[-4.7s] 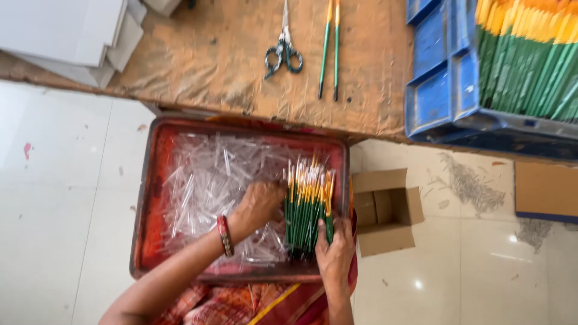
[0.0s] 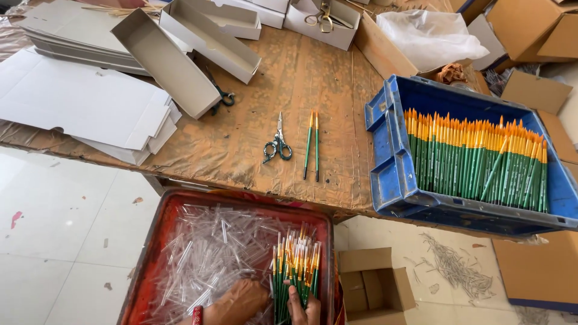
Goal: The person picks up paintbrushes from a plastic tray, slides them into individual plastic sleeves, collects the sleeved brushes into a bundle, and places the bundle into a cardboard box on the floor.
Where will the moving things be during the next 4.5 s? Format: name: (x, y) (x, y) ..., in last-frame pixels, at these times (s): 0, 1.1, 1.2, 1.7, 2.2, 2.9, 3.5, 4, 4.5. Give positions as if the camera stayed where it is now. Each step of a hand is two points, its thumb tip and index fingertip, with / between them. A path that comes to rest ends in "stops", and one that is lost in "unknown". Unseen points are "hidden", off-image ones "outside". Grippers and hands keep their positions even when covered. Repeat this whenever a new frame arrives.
small bunch of green paintbrushes: (303, 284) (322, 315) (322, 311) (326, 301) (323, 314) (322, 306) (316, 313) (322, 295) (330, 295)
handful of clear plastic sleeves: hidden (294, 256) (297, 267) (289, 266) (292, 249) (298, 263) (297, 272) hidden hidden
left hand: (257, 324)/(260, 324) (291, 255)/(299, 255) (294, 267)/(298, 266) (290, 269)/(287, 264) (293, 251)/(298, 254) (296, 264)/(298, 265) (301, 274)/(291, 277) (258, 273)/(258, 278) (255, 283)/(261, 280)
right hand: (295, 286)/(288, 285) (301, 310)/(293, 310) (300, 306)/(293, 305) (312, 300)/(303, 296) (303, 316)/(298, 311) (309, 306)/(298, 306) (300, 306)/(292, 309) (315, 298)/(314, 286) (327, 302)/(320, 296)

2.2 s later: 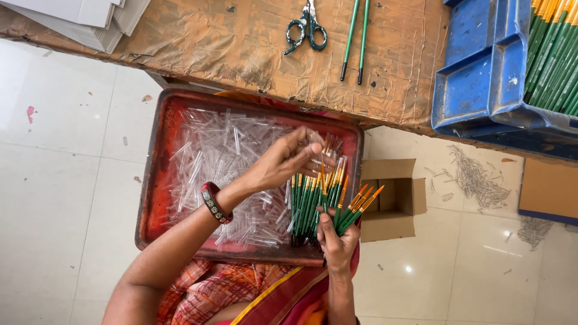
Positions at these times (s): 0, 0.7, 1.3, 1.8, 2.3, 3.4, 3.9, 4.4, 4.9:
small bunch of green paintbrushes: (347, 215) (347, 208) (339, 213) (348, 196) (356, 196) (343, 211) (334, 187) (335, 178) (337, 214)
handful of clear plastic sleeves: (318, 149) (324, 164) (321, 172) hidden hidden (315, 134) (317, 158) (326, 148) (319, 157)
left hand: (319, 151)/(324, 154) (320, 165)/(323, 164) (326, 176)/(313, 177) (275, 166)/(275, 171) (272, 177)/(278, 175) (317, 135)/(327, 137) (318, 166)/(309, 160) (323, 153)/(328, 152) (312, 151)/(324, 156)
right hand: (325, 216)/(318, 210) (333, 207)/(319, 206) (322, 206)/(312, 206) (340, 199)/(339, 186) (353, 203)/(344, 197) (325, 219)/(321, 214) (325, 191)/(330, 180) (328, 185)/(317, 180) (322, 215)/(308, 210)

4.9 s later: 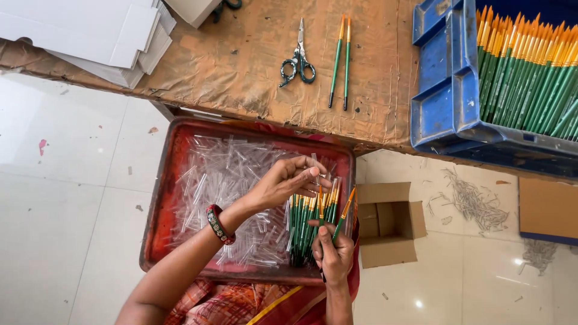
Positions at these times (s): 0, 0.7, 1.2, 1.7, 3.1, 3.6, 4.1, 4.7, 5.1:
small bunch of green paintbrushes: (337, 227) (345, 220) (323, 216) (322, 222) hidden hidden hidden hidden hidden
large bunch of green paintbrushes: hidden hidden hidden hidden outside outside outside (452, 81) (389, 141)
left hand: (312, 168)/(323, 173) (278, 197)/(279, 199) (315, 187)/(313, 182) (314, 172)/(320, 173) unknown
right hand: (323, 229)/(310, 225) (324, 220)/(333, 210) (324, 225)/(313, 219) (320, 231)/(313, 222) (551, 76)/outside (564, 70)/outside outside (411, 69)/(431, 62) (349, 165)/(357, 157)

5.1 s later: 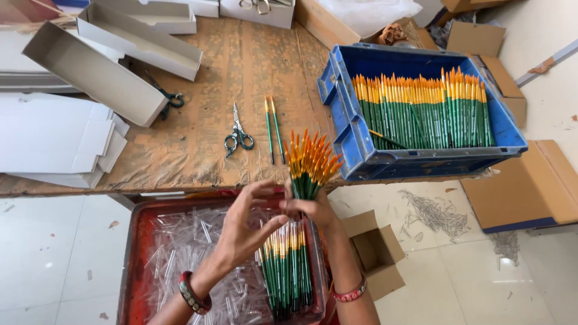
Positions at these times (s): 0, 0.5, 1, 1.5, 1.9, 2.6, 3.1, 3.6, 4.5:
large bunch of green paintbrushes: (309, 176) (280, 249) (274, 252) (268, 255) (270, 261) (276, 265) (298, 253) (297, 254) (326, 274)
single green paintbrush: hidden hidden hidden hidden hidden (259, 133) (245, 140) stops
left hand: (288, 222)/(280, 185) (291, 251)/(283, 241) (281, 247)/(273, 242) (276, 242)/(268, 230) (275, 241)/(264, 219) (258, 104)/(245, 89) (263, 219)/(264, 218) (255, 244)/(252, 246) (271, 217)/(280, 214)
right hand: (285, 202)/(289, 195) (261, 289)/(262, 284) (256, 285)/(258, 275) (254, 290)/(257, 282) (251, 292)/(255, 279) (254, 292)/(259, 281) (276, 264)/(276, 263) (276, 264)/(272, 258) (295, 281)/(296, 274)

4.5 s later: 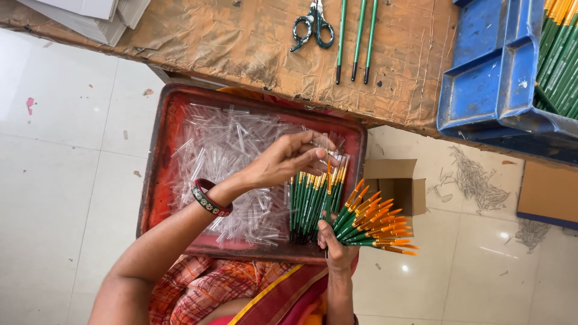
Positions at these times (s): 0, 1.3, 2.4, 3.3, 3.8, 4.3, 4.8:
large bunch of green paintbrushes: (361, 226) (359, 230) (353, 218) (343, 191) (328, 171) (351, 189) (360, 212)
handful of clear plastic sleeves: (325, 152) (321, 149) (322, 148) hidden hidden hidden (307, 165)
left hand: (321, 153)/(331, 150) (318, 142)/(326, 144) (321, 144)/(329, 149) (280, 184)/(279, 186) (284, 176)/(279, 179) (273, 183)/(270, 183) (306, 176)/(308, 176)
right hand: (324, 222)/(326, 214) (324, 226)/(328, 218) (321, 220)/(322, 211) (317, 194)/(318, 195) (314, 177)/(316, 178) (327, 186)/(337, 176) (323, 215)/(322, 208)

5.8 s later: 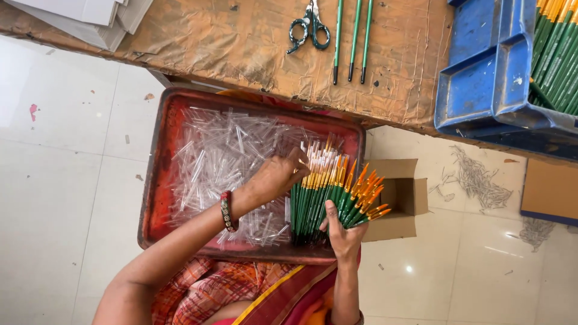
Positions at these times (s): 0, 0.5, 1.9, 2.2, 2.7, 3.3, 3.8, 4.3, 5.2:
large bunch of green paintbrushes: (352, 205) (359, 220) (331, 208) (332, 196) (358, 204) (359, 223) (337, 212) (359, 206) (354, 201)
handful of clear plastic sleeves: (303, 161) (313, 139) (312, 167) (312, 165) (313, 162) (314, 158) (317, 168) (318, 158) (316, 169)
left hand: (308, 170)/(305, 157) (314, 140)/(326, 146) (316, 175)/(301, 174) (284, 183)/(279, 175) (281, 187)/(280, 186) (310, 154)/(322, 155) (320, 172)/(320, 170) (315, 162)/(319, 156) (317, 174)/(313, 167)
right hand: (328, 202)/(329, 205) (323, 218)/(326, 213) (317, 206)/(324, 203) (322, 200)/(331, 198) (326, 206)/(327, 203) (323, 220)/(323, 216) (321, 206)/(328, 201) (330, 211)/(329, 205) (329, 204)/(329, 196)

